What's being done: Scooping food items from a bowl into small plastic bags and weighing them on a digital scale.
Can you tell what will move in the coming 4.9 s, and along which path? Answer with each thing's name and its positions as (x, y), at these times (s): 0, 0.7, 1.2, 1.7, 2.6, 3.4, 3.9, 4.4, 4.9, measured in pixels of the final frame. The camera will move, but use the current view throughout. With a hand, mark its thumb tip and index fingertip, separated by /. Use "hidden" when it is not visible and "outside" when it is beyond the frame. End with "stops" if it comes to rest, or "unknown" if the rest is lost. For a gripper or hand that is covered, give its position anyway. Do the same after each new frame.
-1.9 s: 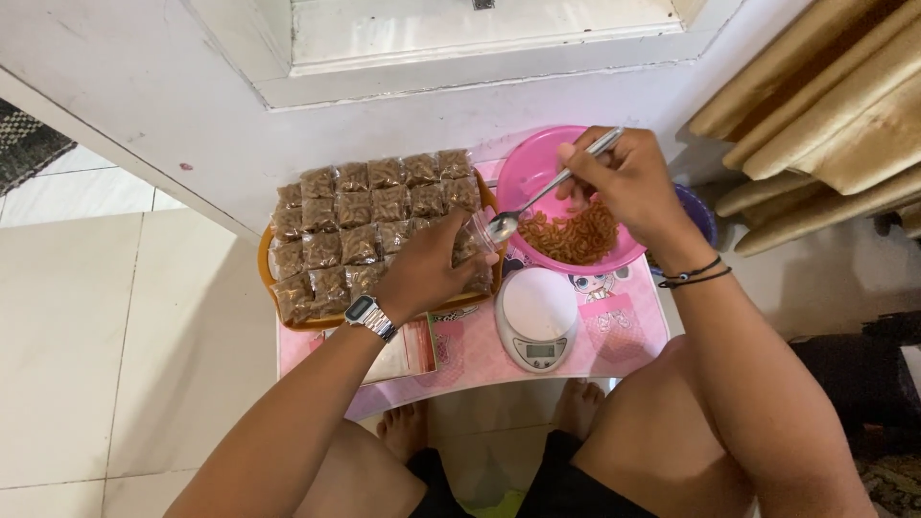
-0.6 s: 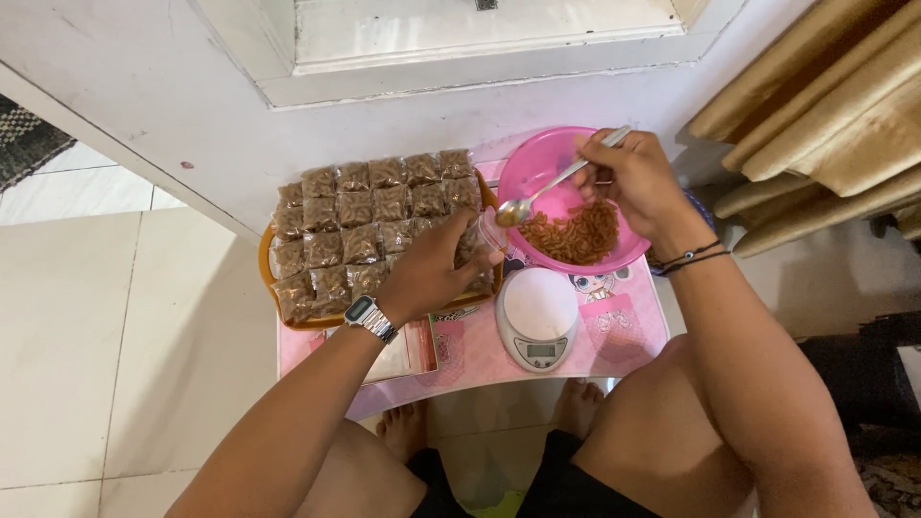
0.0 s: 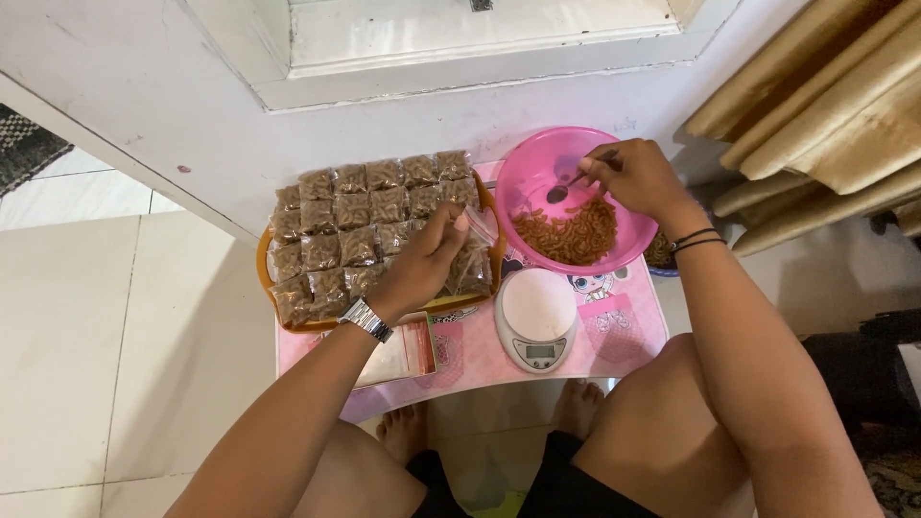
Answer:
metal spoon: (581, 176) (575, 227) (554, 225) stops
small clear zip bag of snacks: (473, 240) (478, 257) (484, 269) (484, 269) (486, 264) (486, 236) (475, 250) (478, 243) (486, 260)
left hand: (460, 225)/(468, 234) (470, 230)/(475, 244) (482, 246)/(485, 249) (485, 239)/(483, 251) (487, 236)/(487, 246) (487, 249)/(467, 202) (483, 269)/(484, 211) (490, 257)/(473, 245) (506, 276)/(488, 256)
right hand: (584, 160)/(581, 169) (592, 246)/(576, 240) (518, 247)/(518, 244) (499, 255)/(499, 252) (504, 253)/(502, 253) (528, 255)/(521, 240) (489, 273)/(493, 253) (493, 269)/(494, 249) (501, 281)/(508, 263)

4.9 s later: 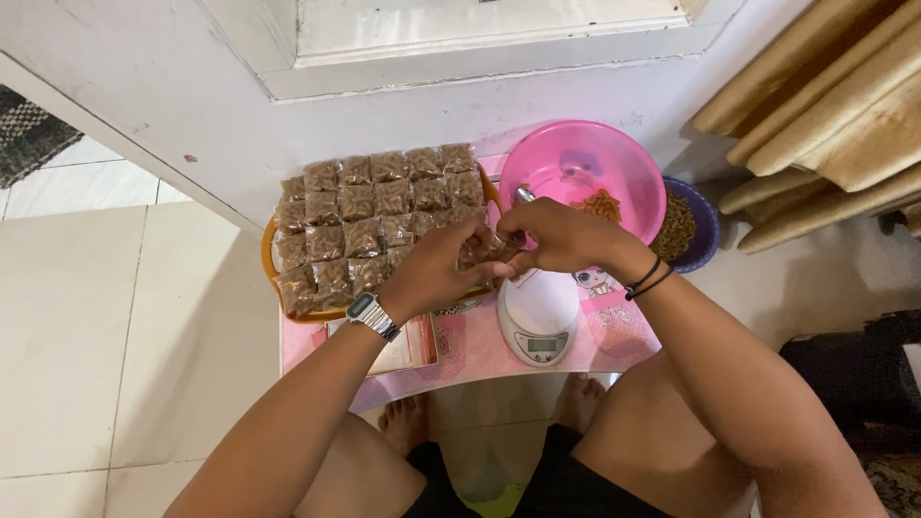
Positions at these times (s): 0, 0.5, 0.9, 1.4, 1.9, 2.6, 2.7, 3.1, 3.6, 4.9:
small clear zip bag of snacks: (489, 252) (520, 267) (537, 290) (538, 287) (538, 287) (509, 250) (507, 226) (504, 222) (489, 249) (485, 227)
left hand: (509, 267)/(492, 248) (507, 271)/(495, 246) (493, 267)/(492, 232) (485, 263)/(493, 232) (490, 264)/(495, 242) (487, 248)/(487, 227) (491, 242)/(488, 236) (489, 244)/(480, 254) (495, 254)/(485, 264) (499, 236)/(493, 222)
right hand: (504, 273)/(511, 255) (514, 281)/(520, 259) (550, 291)/(541, 280) (523, 277)/(515, 264) (531, 277)/(517, 271) (528, 231)/(507, 204) (538, 214)/(515, 171) (535, 210)/(511, 168) (498, 244)/(501, 252) (527, 190)/(527, 207)

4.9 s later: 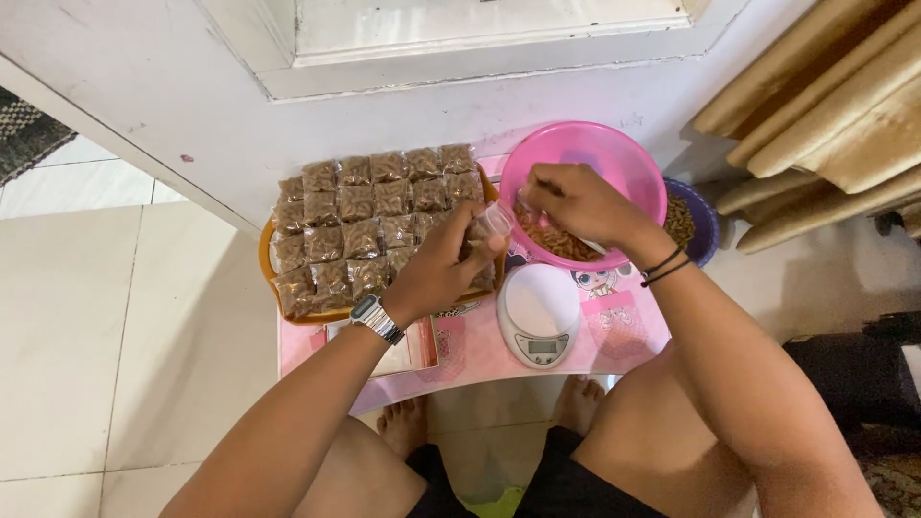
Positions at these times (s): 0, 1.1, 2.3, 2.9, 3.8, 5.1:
metal spoon: (561, 223) (563, 196) (538, 181) (546, 176) (596, 144) (531, 184)
left hand: (501, 239)/(494, 224) (505, 252)/(495, 218) (502, 241)/(477, 220) (501, 241)/(479, 219) (502, 250)/(484, 224) (501, 242)/(474, 213)
right hand: (529, 192)/(528, 209) (575, 191)/(578, 195) (573, 131)/(547, 160) (590, 121)/(568, 148) (619, 105)/(606, 127) (563, 137)/(537, 166)

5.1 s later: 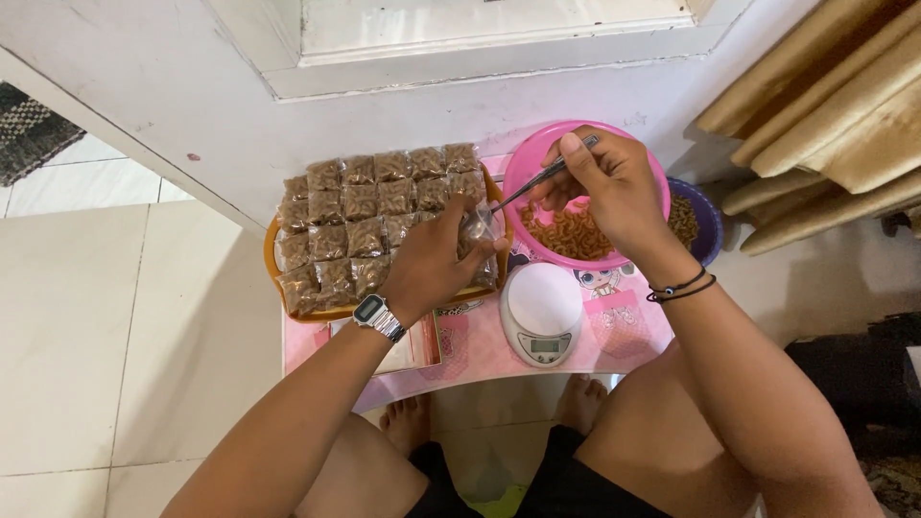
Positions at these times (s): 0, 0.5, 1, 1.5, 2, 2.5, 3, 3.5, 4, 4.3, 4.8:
metal spoon: (534, 181) (526, 186) (532, 185) (574, 159) (579, 167) (572, 172) (566, 170) (576, 176) (578, 222) (574, 213) (574, 213)
small clear zip bag of snacks: (478, 229) (474, 227) (477, 228) (474, 227) (471, 231) (473, 239) (470, 245) (474, 245) (481, 250) (486, 252) (493, 259)
left hand: (504, 240)/(477, 211) (496, 237)/(474, 210) (501, 241)/(480, 209) (495, 238)/(478, 212) (465, 212)/(471, 216) (455, 207)/(468, 222) (457, 212)/(468, 226) (462, 217)/(469, 230) (474, 224)/(479, 240) (477, 230)/(479, 238) (490, 236)/(488, 241)
right hand: (566, 135)/(540, 164) (555, 144)/(531, 168) (569, 135)/(547, 164) (620, 108)/(599, 132) (596, 131)/(591, 149) (585, 149)/(577, 160) (580, 153)/(571, 159) (578, 181)/(571, 179) (584, 247)/(576, 239) (540, 219)/(534, 208) (503, 248)/(501, 241)

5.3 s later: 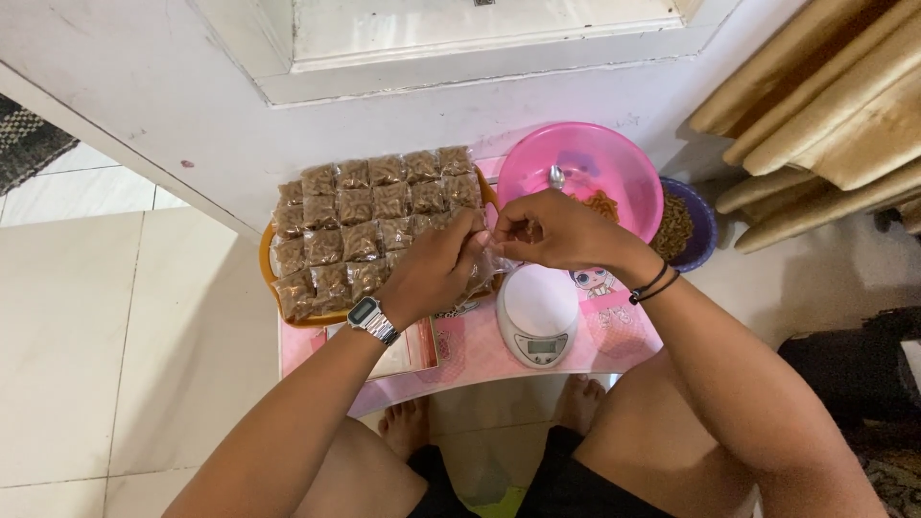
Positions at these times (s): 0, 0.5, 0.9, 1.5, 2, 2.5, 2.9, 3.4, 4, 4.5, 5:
small clear zip bag of snacks: (486, 260) (486, 255) (483, 248) (483, 252) (486, 249) (492, 261) (536, 290) (542, 302) (542, 302) (537, 301) (503, 246)
left hand: (485, 238)/(480, 245) (481, 232)/(475, 241) (474, 222)/(473, 237) (474, 246)/(465, 217) (506, 273)/(488, 221) (508, 284)/(486, 265) (507, 300)/(490, 249) (498, 286)/(487, 256) (489, 289)/(478, 278) (487, 291)/(475, 280) (484, 256)/(486, 262)
right hand: (497, 250)/(500, 249) (506, 252)/(507, 248) (504, 249)/(500, 248) (515, 268)/(512, 247) (502, 276)/(511, 262) (500, 275)/(504, 259) (540, 283)/(542, 278) (529, 281)/(522, 274) (529, 287)/(516, 282) (527, 290)/(520, 292) (522, 231)/(509, 203)

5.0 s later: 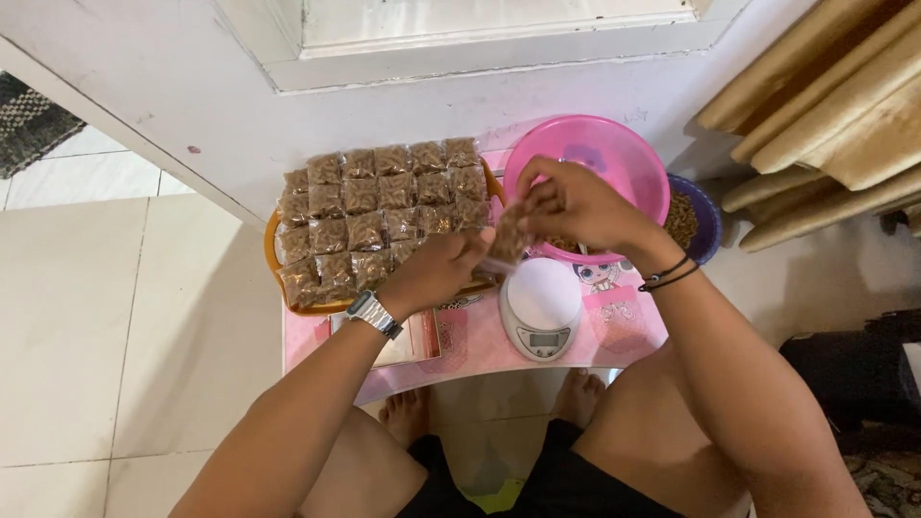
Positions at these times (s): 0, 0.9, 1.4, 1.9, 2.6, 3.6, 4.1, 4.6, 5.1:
metal spoon: (576, 213) (576, 213) (576, 213) (576, 213) (570, 195) (564, 153) (531, 171) stops
small clear zip bag of snacks: (507, 240) (496, 254) (493, 251) (487, 224) (478, 236) (477, 235) (471, 226) stops
left hand: (488, 249)/(489, 256) (499, 247)/(493, 264) (485, 252)/(474, 265) (506, 240)/(496, 216) (500, 242)/(486, 223) (499, 256)/(479, 221) (495, 237)/(473, 210) (505, 247)/(481, 210) (497, 240)/(475, 207)
right hand: (526, 226)/(514, 197) (494, 240)/(492, 250) (508, 252)/(524, 254) (520, 196)/(521, 206) (568, 215)/(578, 208) (572, 113)/(571, 130) (534, 155)/(533, 166) (544, 151)/(543, 162) (544, 149)/(538, 162)

